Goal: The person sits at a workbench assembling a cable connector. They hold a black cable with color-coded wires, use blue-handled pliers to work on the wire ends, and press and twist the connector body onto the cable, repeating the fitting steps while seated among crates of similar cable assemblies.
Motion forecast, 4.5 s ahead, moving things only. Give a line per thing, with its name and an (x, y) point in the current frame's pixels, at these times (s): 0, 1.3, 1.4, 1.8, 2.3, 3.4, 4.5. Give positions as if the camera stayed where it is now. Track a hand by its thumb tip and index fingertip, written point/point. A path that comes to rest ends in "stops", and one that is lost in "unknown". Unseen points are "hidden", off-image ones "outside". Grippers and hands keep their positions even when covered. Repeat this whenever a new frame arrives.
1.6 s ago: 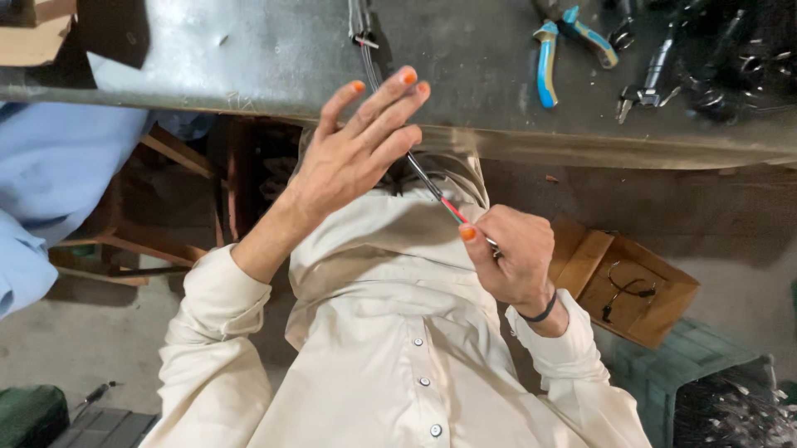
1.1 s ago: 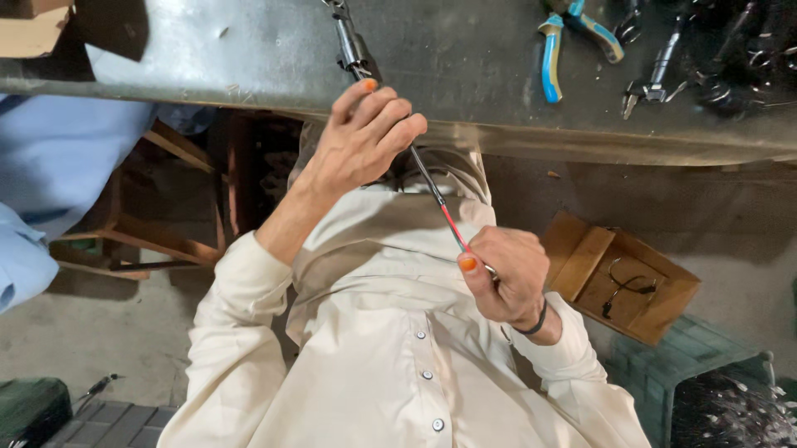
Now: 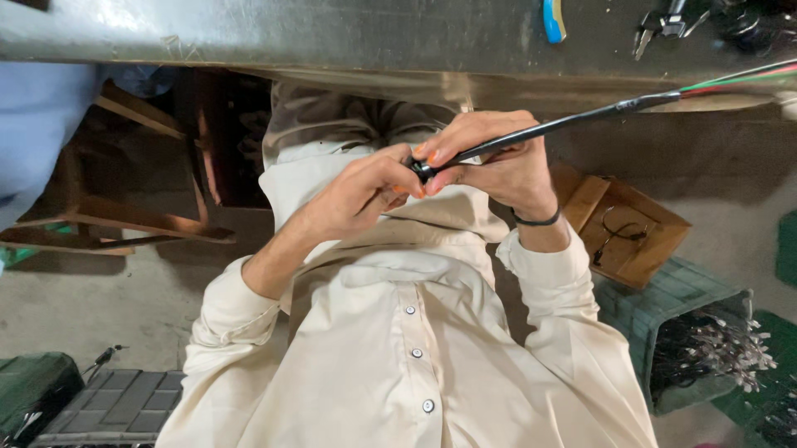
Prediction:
blue-handled pliers: (554, 17) (554, 17) (554, 17) (554, 17) outside (422, 152) (448, 163)
black cable with connector: (542, 128) (485, 88) (489, 66) (527, 117) (419, 44) (417, 85) (489, 144)
left hand: (405, 188)/(416, 188) (428, 132)/(426, 104) (428, 122)/(453, 98) (427, 146)/(432, 85) (382, 117)/(356, 84) (388, 144)/(362, 121) (407, 204)/(392, 171)
right hand: (435, 183)/(444, 154) (446, 145)/(430, 127) (452, 139)/(441, 126) (452, 132)/(447, 122) (548, 11)/(578, 9) (424, 164)/(417, 133) (423, 137)/(440, 145)

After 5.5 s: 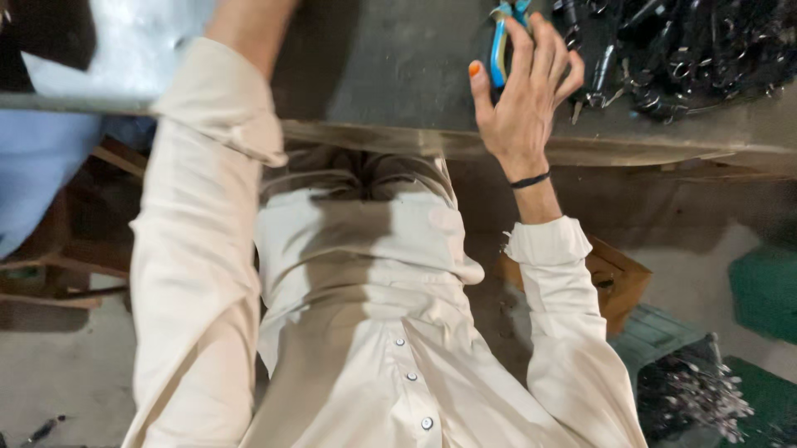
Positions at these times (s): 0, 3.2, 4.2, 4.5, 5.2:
black cable with connector: hidden (302, 70) (383, 179) (414, 177) (481, 196)
left hand: (474, 38)/(469, 8) outside (407, 185)/(428, 165) (325, 133)/(337, 98) (387, 237)/(402, 227)
right hand: (475, 69)/(513, 25) (455, 126)/(446, 108) (433, 248)/(459, 257) (496, 246)/(518, 247) (426, 211)/(420, 200)

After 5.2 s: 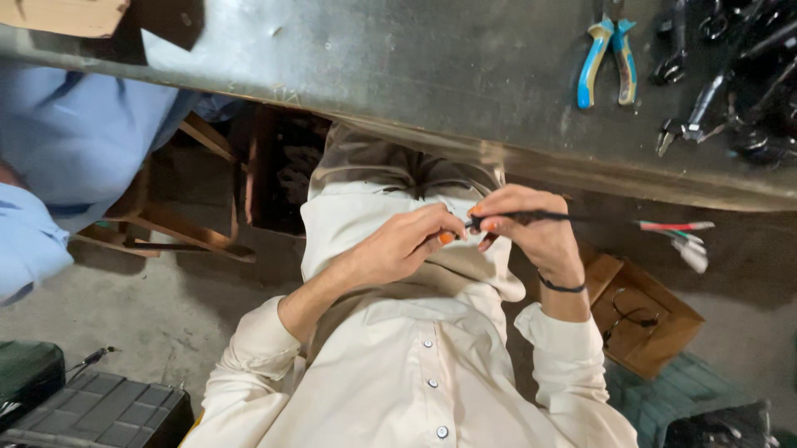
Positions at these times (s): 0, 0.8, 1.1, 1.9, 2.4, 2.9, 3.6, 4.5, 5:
blue-handled pliers: (608, 40) (608, 40) (608, 40) (608, 40) (622, 53) (449, 218) (449, 216) (446, 221) (465, 224)
black cable with connector: (548, 217) (553, 260) (534, 280) (588, 178) (517, 146) (487, 143) (459, 161) (454, 169) (517, 206)
left hand: (442, 241)/(459, 234) (446, 238)/(445, 219) (440, 237)/(436, 217) (473, 198)/(479, 160) (439, 204)/(423, 149) (419, 188)/(413, 164) (420, 206)/(407, 184) (420, 205)/(411, 181) (443, 249)/(432, 219)
right hand: (486, 222)/(481, 210) (464, 236)/(469, 222) (467, 247)/(464, 234) (493, 191)/(488, 188) (575, 83)/(600, 84) (450, 251)/(447, 221) (447, 228)/(448, 202) (443, 231)/(450, 210) (456, 224)/(462, 203)

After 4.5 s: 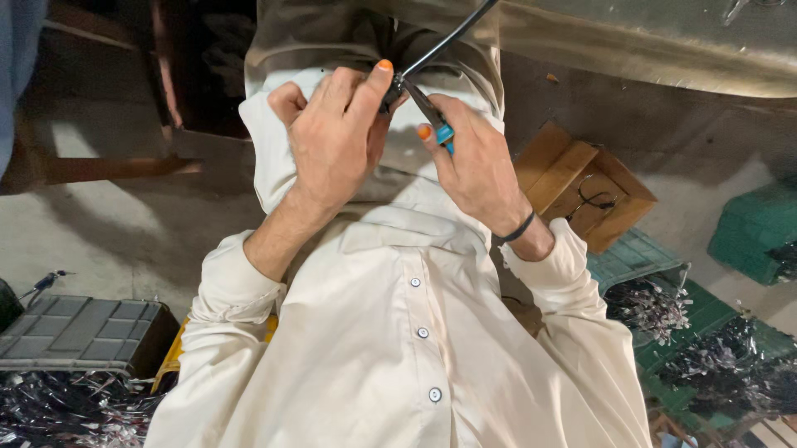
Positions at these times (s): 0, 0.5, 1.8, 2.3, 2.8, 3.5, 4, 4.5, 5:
blue-handled pliers: (438, 127) (466, 131) outside outside outside outside hidden hidden hidden
black cable with connector: (442, 44) (526, 99) hidden hidden hidden hidden hidden hidden hidden
black cable with connector: hidden hidden hidden outside outside (448, 20) (569, 91) (571, 180) (559, 98)
left hand: (396, 99)/(384, 63) (429, 160)/(414, 119) unknown
right hand: (424, 131)/(433, 103) (440, 122)/(450, 94) outside (443, 87)/(439, 69) (416, 136)/(417, 149) (545, 141)/(552, 144) (490, 110)/(474, 110) (456, 126)/(467, 115) (493, 113)/(494, 97)

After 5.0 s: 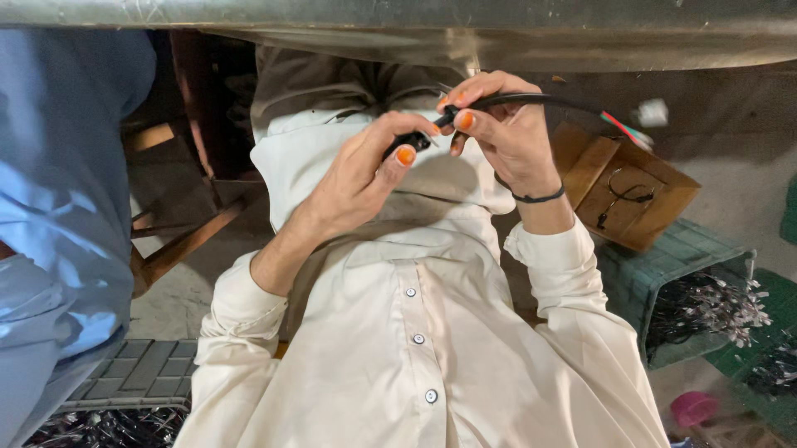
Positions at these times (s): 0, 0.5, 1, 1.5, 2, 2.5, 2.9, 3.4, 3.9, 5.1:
blue-handled pliers: hidden hidden hidden hidden outside (433, 112) (413, 100) (418, 131) (424, 138) (472, 113)
black cable with connector: (523, 98) (523, 180) (498, 62) (521, 78) outside outside (438, 41) (411, 47) (421, 53) (423, 19)
left hand: (414, 158)/(423, 132) (420, 169)/(413, 137) (425, 113)/(425, 84) (419, 127)/(428, 68) (390, 108)/(361, 52) (370, 72)/(349, 33) (378, 116)/(361, 87) (383, 114)/(359, 88) (395, 118)/(371, 85) (405, 86)/(377, 56)
right hand: (464, 123)/(463, 108) (448, 169)/(442, 147) (446, 124)/(432, 109) (449, 113)/(449, 101) outside (449, 162)/(433, 115) (432, 117)/(428, 87) (416, 140)/(414, 108) (413, 140)/(419, 117) (470, 117)/(472, 84)

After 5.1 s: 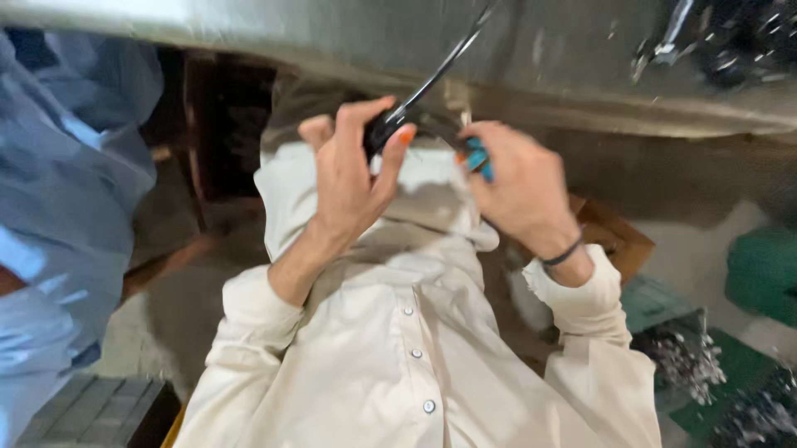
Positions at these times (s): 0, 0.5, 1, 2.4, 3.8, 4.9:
blue-handled pliers: (473, 154) outside outside outside hidden hidden
black cable with connector: hidden hidden hidden (371, 111) (487, 157) (482, 209)
right hand: (468, 160)/(472, 132) (546, 6)/outside (538, 32)/(583, 0) (420, 215)/(438, 218) (445, 178)/(449, 165) (439, 217)/(433, 202)

